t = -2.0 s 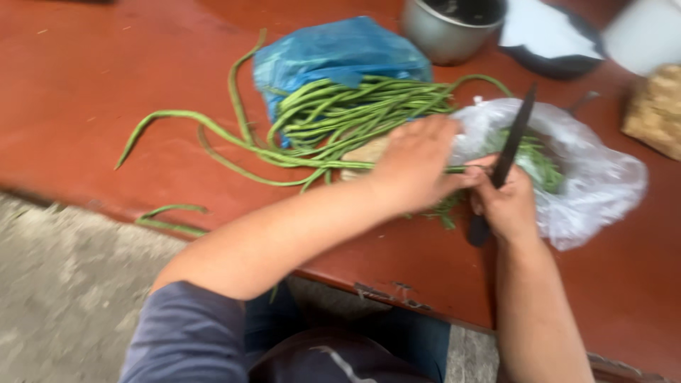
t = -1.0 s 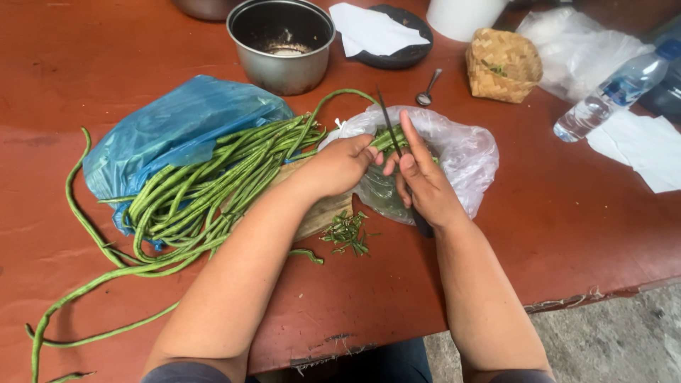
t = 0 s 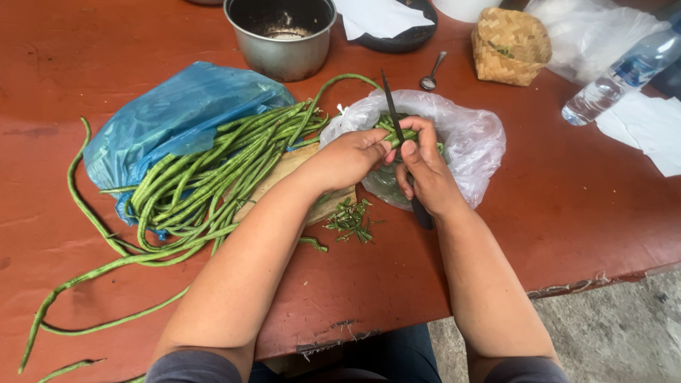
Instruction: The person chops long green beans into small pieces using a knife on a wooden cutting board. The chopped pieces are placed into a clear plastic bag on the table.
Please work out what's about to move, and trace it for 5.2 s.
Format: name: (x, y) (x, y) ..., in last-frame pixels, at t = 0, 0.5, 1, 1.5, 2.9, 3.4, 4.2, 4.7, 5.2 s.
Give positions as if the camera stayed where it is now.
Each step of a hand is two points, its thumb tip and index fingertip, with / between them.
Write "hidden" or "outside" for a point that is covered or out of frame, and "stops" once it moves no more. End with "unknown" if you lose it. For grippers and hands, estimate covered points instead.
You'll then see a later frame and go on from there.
black-handled kitchen knife: (404, 151) (408, 147) (425, 143) (422, 140) (401, 148) (429, 140) (391, 159) (395, 157) (400, 147)
bunch of long green beans: (392, 141) (398, 150) (414, 172) (394, 163) (394, 144) (392, 145) (377, 142) (387, 144) (395, 147)
left hand: (386, 148)/(385, 161) (398, 157)/(391, 162) (409, 178)/(407, 174) (394, 163)/(389, 125) (390, 151)/(385, 151) (394, 157)/(387, 114) (377, 149)/(370, 150) (383, 150)/(378, 153) (392, 158)/(385, 152)
right hand: (409, 142)/(401, 127) (412, 136)/(408, 141) (427, 123)/(426, 129) (400, 146)/(401, 151) (406, 137)/(405, 138) (413, 135)/(402, 137) (394, 152)/(386, 120) (399, 146)/(395, 130) (403, 139)/(404, 142)

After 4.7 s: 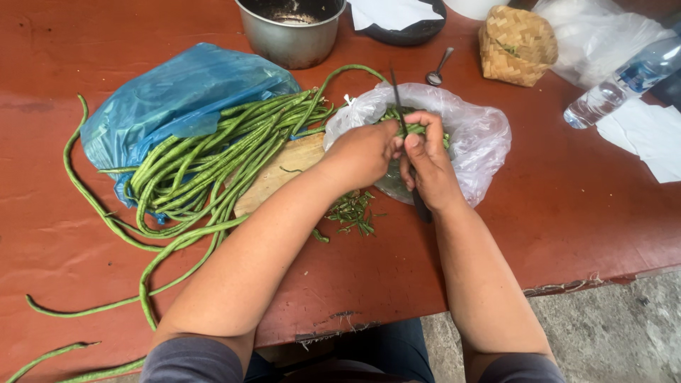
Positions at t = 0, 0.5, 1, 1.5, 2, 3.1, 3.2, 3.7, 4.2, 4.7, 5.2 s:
black-handled kitchen knife: (408, 147) (413, 137) (449, 128) (456, 120) (408, 143) (430, 129) (441, 126) (447, 124) (458, 127) (461, 130) (467, 125)
bunch of long green beans: (400, 133) (407, 137) (415, 136) (405, 141) (390, 125) (421, 145) (416, 136) (401, 149) (406, 132) (406, 125) (394, 124)
left hand: (395, 140)/(390, 143) (404, 148)/(397, 142) (417, 148)/(415, 119) (404, 157)/(397, 138) (391, 134)/(382, 132) (411, 158)/(411, 146) (416, 150)/(415, 135) (403, 142)/(408, 144) (396, 143)/(401, 148) (394, 137)/(405, 140) (386, 124)/(385, 127)
right hand: (414, 136)/(409, 120) (417, 129)/(417, 132) (463, 105)/(454, 103) (429, 125)/(429, 131) (412, 135)/(404, 102) (437, 111)/(437, 117) (453, 109)/(447, 96) (422, 130)/(420, 138) (433, 126)/(430, 122) (445, 124)/(440, 120) (492, 113)/(469, 86)

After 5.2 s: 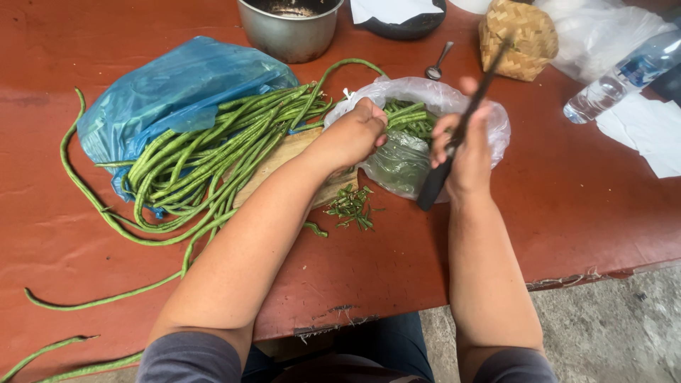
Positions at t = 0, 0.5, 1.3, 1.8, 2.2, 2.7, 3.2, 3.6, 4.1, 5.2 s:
black-handled kitchen knife: (465, 121) (405, 135) (434, 126) (458, 125) (415, 133) (419, 129) (437, 127) (457, 120) (439, 126) (452, 121)
bunch of long green beans: (392, 120) (388, 127) (401, 128) (410, 129) (397, 123) (408, 133) (404, 140) (402, 140) (402, 122) (365, 185)
left hand: (383, 120)/(383, 123) (385, 118)/(386, 121) (402, 133)/(397, 128) (396, 136)/(397, 148) (391, 127)/(392, 132) (402, 138)/(404, 140) (406, 146)/(399, 132) (392, 148)/(395, 133) (389, 130)/(391, 120) (370, 189)/(379, 182)
right hand: (490, 109)/(468, 82) (411, 134)/(407, 98) (421, 130)/(417, 124) (462, 106)/(454, 112) (422, 126)/(408, 101) (427, 121)/(419, 125) (415, 131)/(419, 131) (431, 121)/(435, 125) (454, 112)/(434, 91) (471, 102)/(450, 107)

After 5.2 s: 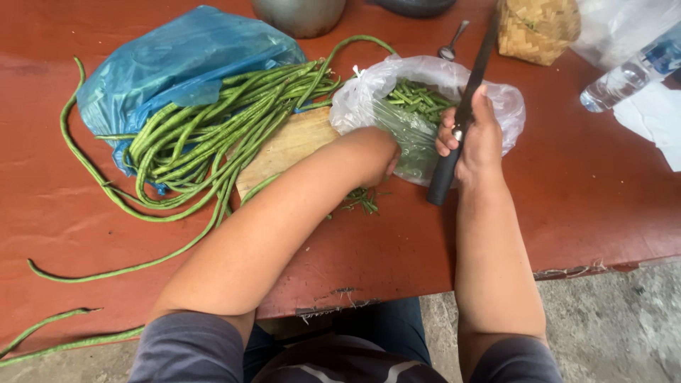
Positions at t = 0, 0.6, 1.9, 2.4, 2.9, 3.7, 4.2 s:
black-handled kitchen knife: (466, 106) (428, 124) (412, 118) (408, 120) (445, 107) (437, 110) (445, 109)
bunch of long green beans: (372, 170) (368, 156) (373, 142) (370, 139) (385, 143) (409, 111) (418, 116)
left hand: (377, 174)/(387, 168) (392, 150)/(389, 121) (400, 111)/(400, 110) (398, 112)/(398, 112) (410, 119)/(415, 112) (403, 111)/(409, 111) (414, 123)/(413, 121)
right hand: (488, 86)/(465, 91) (405, 145)/(403, 135) (420, 115)/(415, 100) (411, 120)/(410, 96) (454, 98)/(448, 99) (448, 106)/(433, 83) (455, 101)/(453, 100)

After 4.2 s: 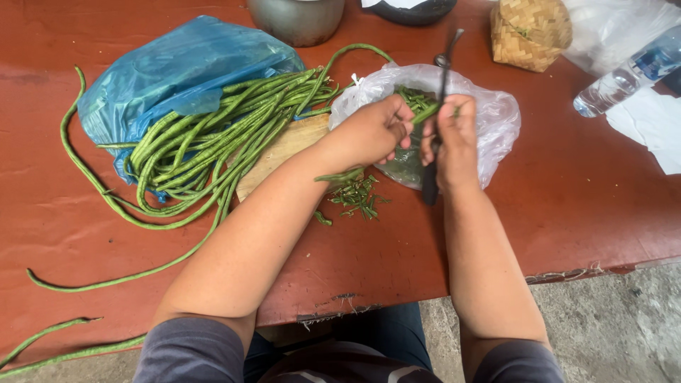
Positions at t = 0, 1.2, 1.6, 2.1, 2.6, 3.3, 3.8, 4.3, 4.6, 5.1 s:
black-handled kitchen knife: (439, 115) (445, 111) (458, 113) (419, 119) (458, 112) (427, 115) (468, 109) (423, 117) (443, 110) (442, 119)
bunch of long green beans: (413, 121) (417, 122) (414, 111) (409, 117) (419, 124) (416, 114) (428, 127) (414, 116) stops
left hand: (410, 128)/(408, 126) (414, 130)/(413, 131) (399, 126)/(393, 119) (402, 121)/(397, 113) (412, 133)/(406, 128) (409, 117)/(405, 116) (413, 139)/(412, 135) (410, 118)/(408, 122) (408, 128)/(406, 130) (399, 123)/(396, 125)
right hand: (449, 107)/(447, 105) (458, 104)/(448, 109) (475, 96)/(460, 93) (427, 112)/(420, 111) (472, 102)/(464, 106) (435, 111)/(428, 105) (483, 95)/(475, 100) (433, 112)/(423, 108) (456, 103)/(447, 108) (450, 113)/(435, 101)

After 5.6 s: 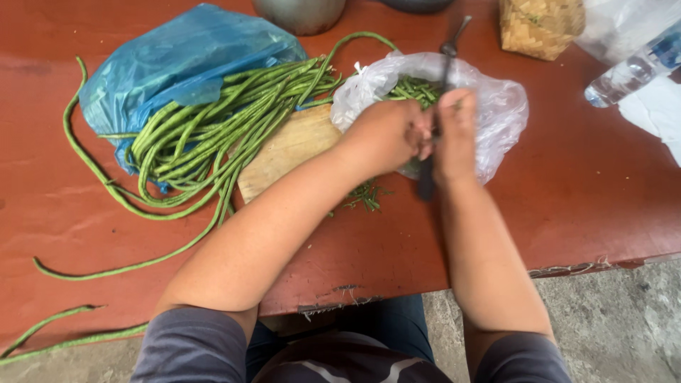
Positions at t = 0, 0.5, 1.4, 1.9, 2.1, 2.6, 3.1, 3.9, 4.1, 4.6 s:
black-handled kitchen knife: (439, 113) (459, 107) (465, 104) (467, 104) (469, 104) (469, 107) (466, 104) (468, 106) (469, 109) (412, 149)
small bunch of long green beans: hidden hidden (236, 159) (236, 159) (236, 159) (236, 159) (267, 125) (263, 121) (254, 114) (351, 180)
left hand: (419, 132)/(415, 134) (354, 173)/(357, 149) (335, 185)/(349, 156) (285, 135)/(286, 114) (275, 147)/(265, 118) (278, 140)/(268, 123) (277, 127)/(265, 124) (271, 127)/(257, 118) (271, 109)/(257, 103) (351, 179)/(349, 165)
right hand: (448, 95)/(445, 103) (481, 88)/(444, 88) (489, 89)/(450, 105) (493, 90)/(453, 107) (493, 90)/(454, 108) (492, 91)/(453, 103) (489, 90)/(450, 104) (491, 91)/(452, 104) (494, 94)/(449, 111) (382, 178)/(375, 143)

